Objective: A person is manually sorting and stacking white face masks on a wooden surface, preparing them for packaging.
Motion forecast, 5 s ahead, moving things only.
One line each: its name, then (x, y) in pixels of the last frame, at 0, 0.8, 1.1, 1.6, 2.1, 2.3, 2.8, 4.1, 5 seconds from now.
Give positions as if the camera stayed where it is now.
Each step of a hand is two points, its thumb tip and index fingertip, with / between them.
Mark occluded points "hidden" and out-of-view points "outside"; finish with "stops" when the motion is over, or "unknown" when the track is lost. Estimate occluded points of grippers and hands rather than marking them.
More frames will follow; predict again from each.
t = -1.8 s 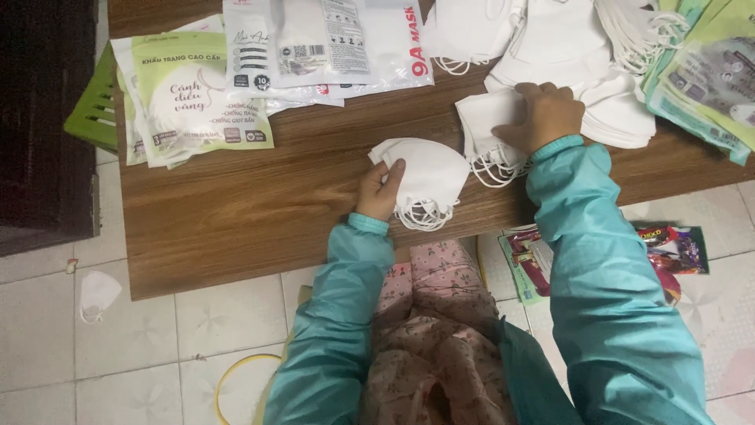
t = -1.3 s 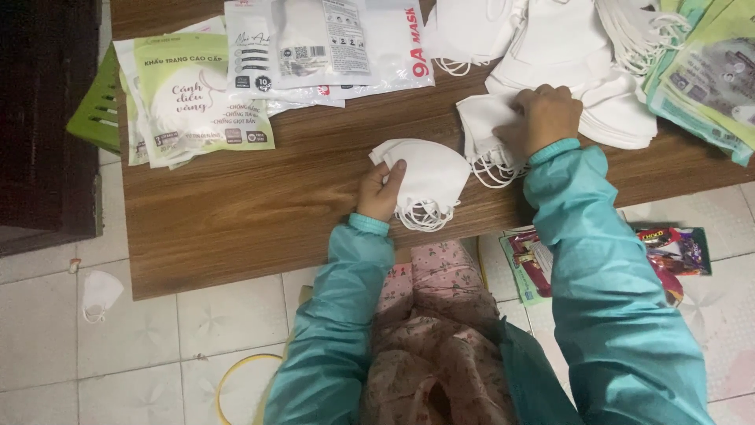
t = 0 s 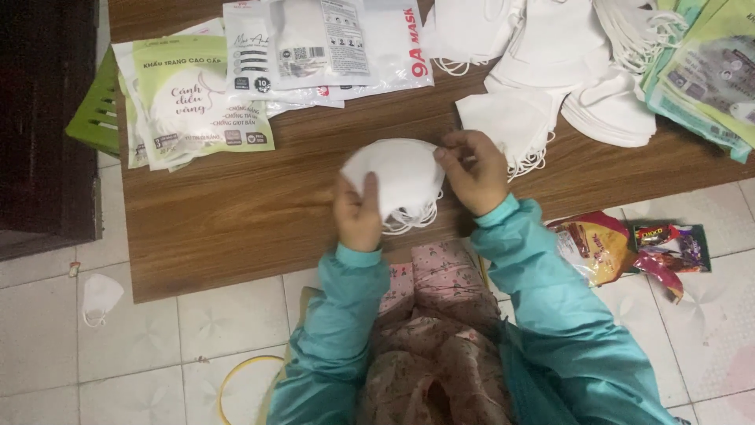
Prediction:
stack of white face masks: (396, 181) (361, 199) (393, 201) (410, 193) (409, 183) (406, 181) (412, 190) (407, 184) (414, 187)
small bunch of white face masks: hidden (447, 133) (502, 124) (503, 128) hidden hidden hidden hidden hidden
white face mask: hidden hidden hidden (514, 111) (511, 107) (474, 132) (414, 185) hidden hidden
white face mask: hidden hidden hidden hidden hidden hidden (525, 113) (464, 145) (415, 183)
left hand: (374, 177)/(361, 156) (335, 199)/(330, 182) (372, 196)/(369, 180) (390, 186)/(390, 172) (390, 175)/(389, 161) (381, 170)/(384, 158) (383, 171)/(388, 167) stops
right hand: (437, 151)/(445, 140) (477, 162)/(465, 122) (533, 150)/(521, 123) (515, 126)/(549, 82) (529, 100)/(534, 87) (499, 117)/(504, 104) (431, 162)/(436, 148) (485, 135)/(487, 121) (438, 162)/(440, 145)

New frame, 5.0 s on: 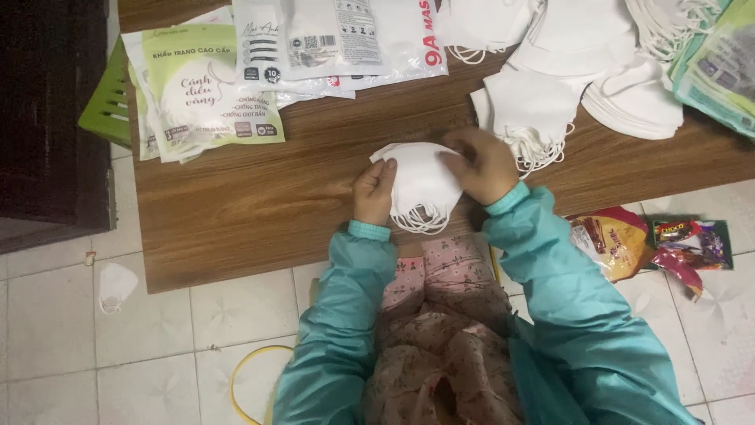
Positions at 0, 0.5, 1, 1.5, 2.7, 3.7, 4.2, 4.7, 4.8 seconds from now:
white face mask: (531, 104) (531, 104) (531, 104) (520, 104) (514, 100) (516, 102) (512, 106) (436, 173) (430, 174)
right hand: (444, 157)/(447, 138) (519, 121)/(560, 65) (515, 120)/(553, 67) (550, 95)/(555, 84) (522, 107)/(537, 81) (521, 120)/(549, 84) (511, 110)/(538, 72) (455, 170)/(460, 147) (449, 173)/(456, 150)

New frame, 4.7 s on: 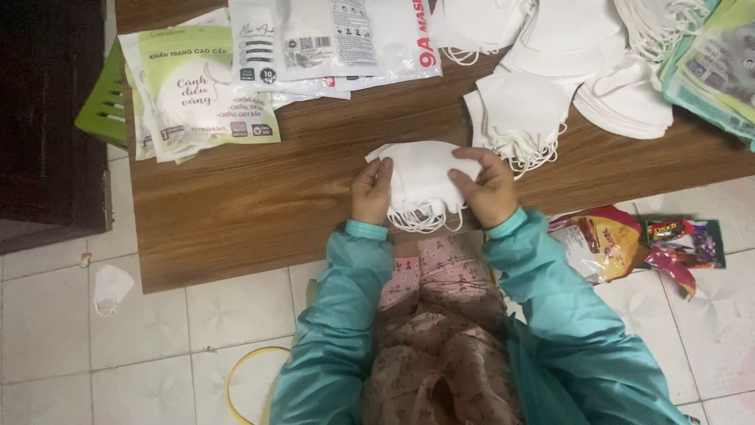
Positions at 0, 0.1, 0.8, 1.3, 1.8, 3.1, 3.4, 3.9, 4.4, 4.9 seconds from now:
white face mask: hidden hidden (518, 103) (518, 103) (515, 104) (424, 179) hidden hidden hidden hidden
left hand: (383, 162)/(391, 159) (382, 162)/(391, 160) (392, 163)/(395, 160) (393, 164)/(398, 163) (396, 168)/(396, 162) (393, 163)/(395, 159) (395, 164)/(396, 159) stops
right hand: (453, 171)/(458, 148) (447, 174)/(454, 151) (432, 180)/(444, 148) (518, 117)/(543, 80) (515, 122)/(549, 71) (437, 169)/(440, 158) (512, 111)/(517, 92) (510, 124)/(547, 70) (508, 126)/(544, 64) (518, 118)/(542, 65)

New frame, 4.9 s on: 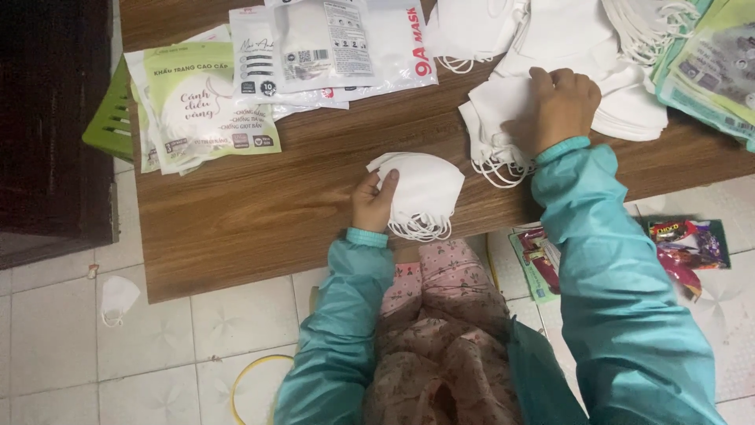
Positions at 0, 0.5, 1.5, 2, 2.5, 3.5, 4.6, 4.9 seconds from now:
stack of white face masks: (422, 190) (421, 191) (420, 191) (426, 192) (425, 191) (415, 193) (415, 191) (374, 186)
white face mask: (506, 109) (501, 114) (423, 184) hidden hidden hidden hidden hidden
white face mask: hidden hidden (512, 111) (512, 111) (501, 111) (462, 162) (414, 190) hidden
left hand: (394, 176)/(395, 170) (395, 176)/(395, 169) (398, 174)/(399, 172) (400, 174)/(400, 175) (400, 175)/(401, 171) (398, 173)/(399, 170) (393, 176)/(391, 162) (327, 179)/(330, 169)
right hand: (513, 122)/(535, 70) (531, 105)/(532, 93) (439, 166)/(442, 156) (502, 131)/(534, 82) (504, 129)/(525, 94) (461, 169)/(475, 135) (446, 167)/(456, 151) (419, 180)/(445, 153)

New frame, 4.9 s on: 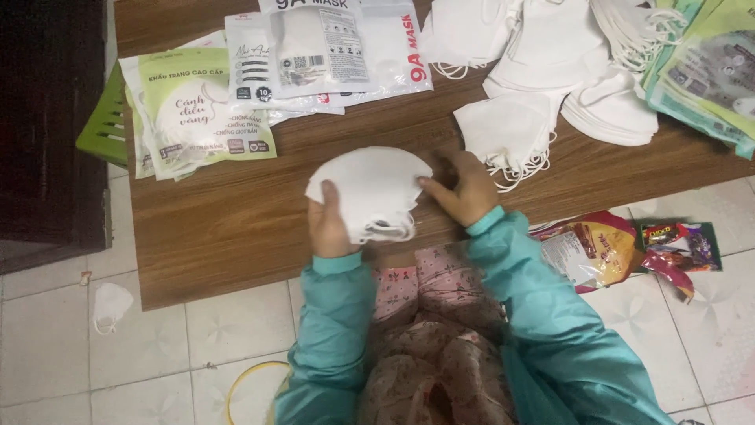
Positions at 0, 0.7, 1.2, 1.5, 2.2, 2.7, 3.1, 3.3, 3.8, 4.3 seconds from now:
stack of white face masks: (372, 189) (342, 200) (392, 201) (394, 199) (409, 197) (402, 198) (403, 193) (400, 192) (399, 193) (413, 185)
small bunch of white face masks: hidden (416, 159) (501, 121) (500, 122) hidden hidden hidden hidden hidden hidden
left hand: (326, 181)/(329, 173) (330, 200)/(264, 197) (383, 195)/(328, 169) (389, 192)/(334, 171) (372, 185)/(340, 167) (389, 192)/(349, 166) (388, 187)/(387, 174) (385, 186)/(383, 173) (382, 184)/(381, 172) (399, 175)/(398, 164)
right hand: (415, 183)/(441, 158) (418, 176)/(445, 132) (522, 131)/(543, 93) (521, 126)/(538, 87) (438, 171)/(436, 165) (448, 173)/(451, 153) (472, 149)/(474, 129) (488, 140)/(492, 121) (496, 112)/(502, 72) (501, 99)/(499, 86)

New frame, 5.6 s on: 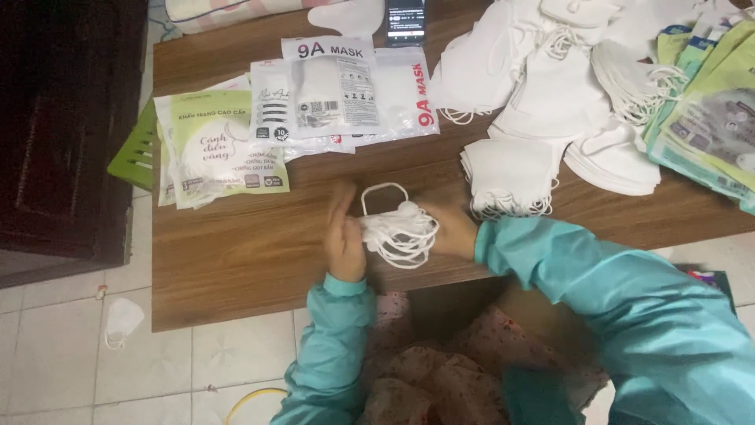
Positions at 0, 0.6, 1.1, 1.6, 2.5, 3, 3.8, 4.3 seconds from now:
stack of white face masks: (396, 231) (393, 221) (408, 232) (414, 217) stops
left hand: (351, 215)/(353, 186) (367, 217)/(346, 192) (359, 218)/(355, 185) (401, 189)/(402, 190) (397, 186)/(413, 193) (396, 185)/(413, 191) (395, 190)/(415, 191) (398, 193)/(415, 192)
right hand: (409, 244)/(408, 209) (404, 242)/(406, 210) (419, 234)/(420, 215) (428, 208)/(423, 163) (424, 199)/(420, 194) (420, 206)/(419, 198) (429, 199)/(422, 194) (425, 200)/(422, 199)

